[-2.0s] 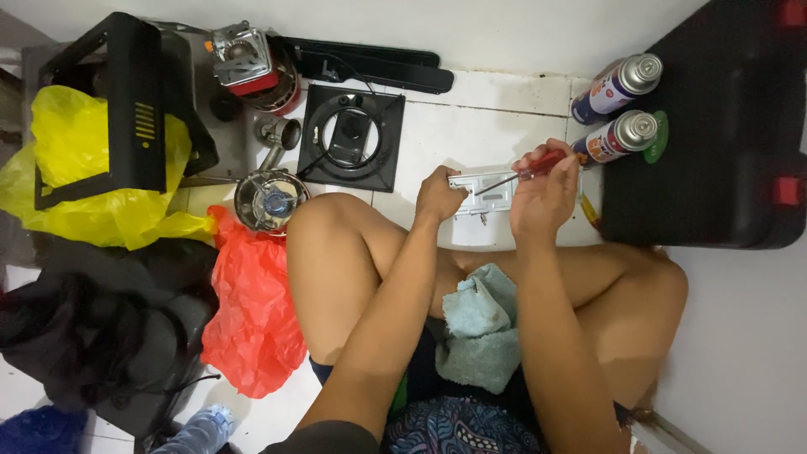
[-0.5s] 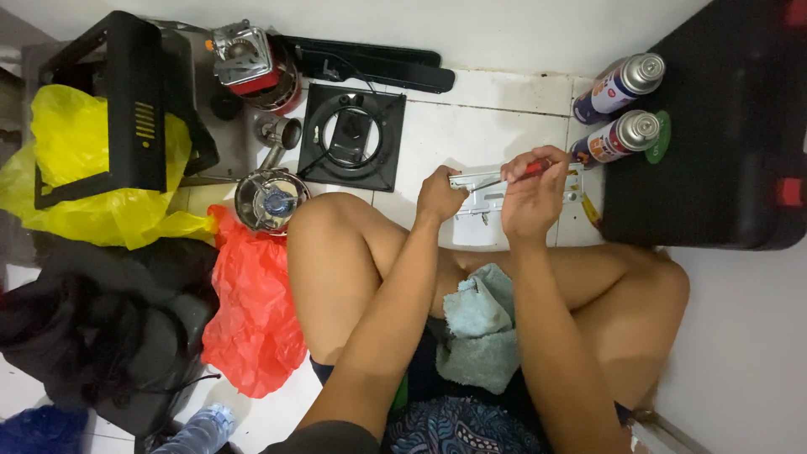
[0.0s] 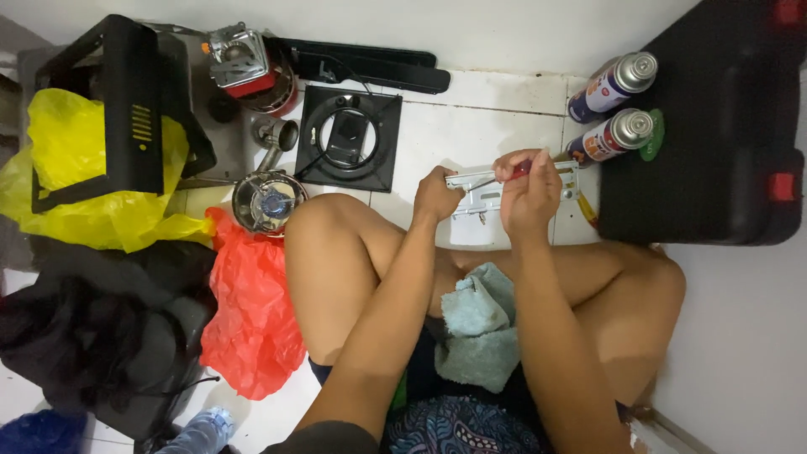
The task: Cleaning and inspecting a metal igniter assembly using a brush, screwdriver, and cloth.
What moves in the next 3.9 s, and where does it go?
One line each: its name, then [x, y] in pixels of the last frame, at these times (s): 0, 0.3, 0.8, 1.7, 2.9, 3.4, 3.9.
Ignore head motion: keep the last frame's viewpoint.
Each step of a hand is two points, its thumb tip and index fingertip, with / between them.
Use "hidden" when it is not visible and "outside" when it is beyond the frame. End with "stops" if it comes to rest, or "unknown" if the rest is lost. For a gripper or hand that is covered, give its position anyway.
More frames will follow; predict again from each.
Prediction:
red-handled screwdriver: [504, 175] [498, 176] [506, 171] [506, 180] [516, 180] [530, 215] [531, 234]
right hand: [549, 155]/[516, 160] [507, 157]/[517, 157] [561, 149]/[536, 145] [544, 155]/[525, 151] [573, 159]/[537, 160] [553, 178]/[558, 182] [551, 195]/[554, 198]

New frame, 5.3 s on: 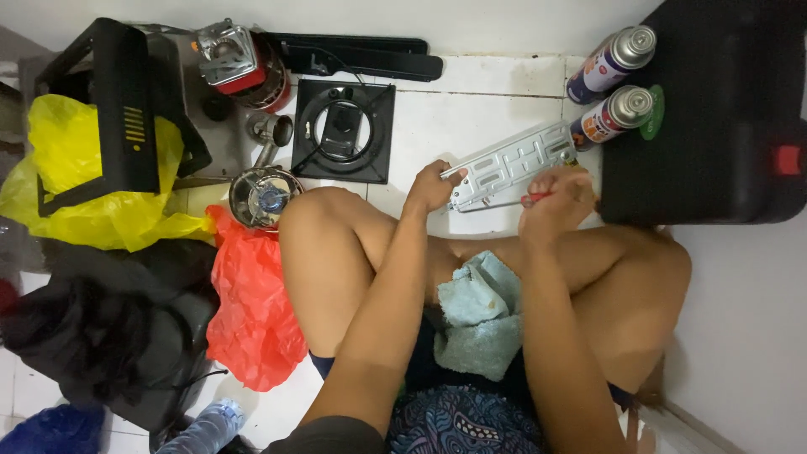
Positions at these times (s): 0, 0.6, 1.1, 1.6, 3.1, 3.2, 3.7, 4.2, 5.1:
red-handled screwdriver: [522, 202] [507, 183] [503, 182] [487, 195] [484, 186] [482, 188] [490, 192] [485, 188] [493, 176]
right hand: [594, 168]/[561, 181] [570, 146]/[531, 170] [554, 147]/[523, 174] [535, 167]/[501, 183] [512, 148]/[496, 167] [499, 150]/[499, 163] [497, 174]/[526, 187] [484, 194]/[496, 180] [499, 172]/[511, 151]

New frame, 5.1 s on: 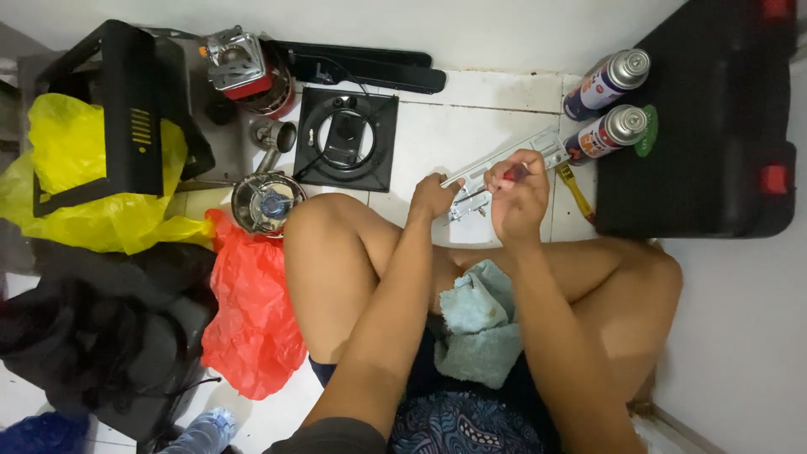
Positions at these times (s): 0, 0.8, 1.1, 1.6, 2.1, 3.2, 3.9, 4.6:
red-handled screwdriver: [496, 184] [487, 182] [486, 193] [491, 195] [492, 195] [494, 191] [496, 228] [506, 231]
right hand: [501, 181]/[513, 161] [518, 165]/[503, 152] [523, 165]/[503, 166] [523, 171]/[511, 181] [523, 172]/[511, 181] [493, 172]/[495, 180] [490, 235]/[498, 226] [522, 231]/[530, 243]

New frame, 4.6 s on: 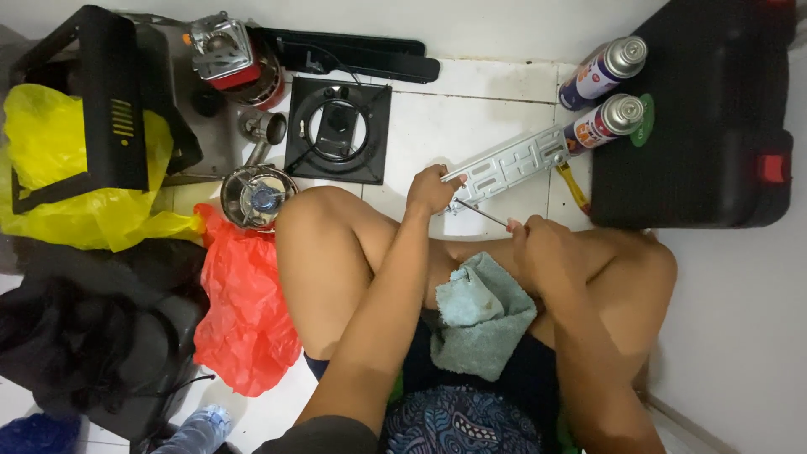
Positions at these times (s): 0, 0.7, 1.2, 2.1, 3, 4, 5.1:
red-handled screwdriver: [504, 226] [500, 236] [501, 240] [506, 236] [512, 237] [464, 174] [461, 170]
right hand: [520, 226]/[528, 238] [514, 242]/[523, 253] [508, 255]/[520, 245] [507, 249]/[522, 245] [514, 248]/[526, 242] [464, 184]/[465, 182] [466, 184]/[467, 183]

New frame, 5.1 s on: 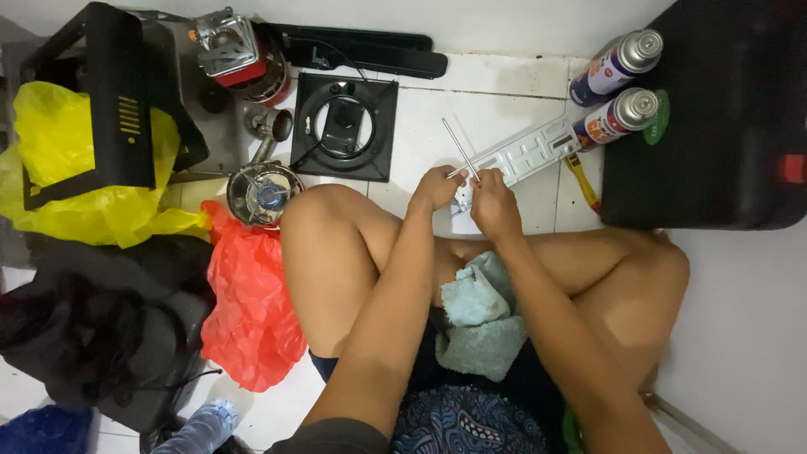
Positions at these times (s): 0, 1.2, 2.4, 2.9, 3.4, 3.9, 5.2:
red-handled screwdriver: [472, 168] [559, 198] [570, 201] [566, 201] stops
silver metal igniter assembly: [520, 156] [505, 163] stops
left hand: [463, 176]/[460, 181] [465, 177]/[450, 168] [489, 223]/[488, 226] [489, 213]/[489, 216] [490, 222]/[487, 225] [488, 205]/[488, 207] [529, 210]/[529, 203]
right hand: [476, 182]/[477, 181] [538, 217]/[542, 208] [555, 209]/[557, 201] [548, 210]/[551, 203] [547, 209]/[550, 203] [547, 210]/[549, 207] [539, 207]/[546, 205]

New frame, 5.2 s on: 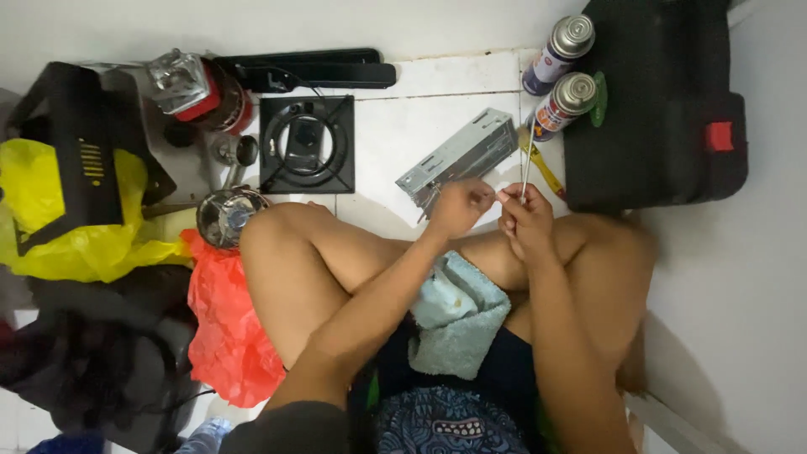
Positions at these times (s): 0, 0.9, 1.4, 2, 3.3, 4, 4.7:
red-handled screwdriver: [523, 188] [514, 175] [524, 169] [521, 166] [507, 172] [475, 199] [485, 192]
left hand: [491, 199]/[491, 192] [461, 189]/[466, 199] [294, 160]/[292, 165] [301, 164]/[300, 163] [240, 167]/[246, 168] [296, 158]/[294, 152] [305, 284]/[305, 275]
right hand: [501, 194]/[508, 192] [504, 183]/[501, 189] [519, 172]/[515, 177] [514, 171]/[512, 172] [499, 181]/[498, 182] [477, 215]/[473, 212] [483, 197]/[479, 211]

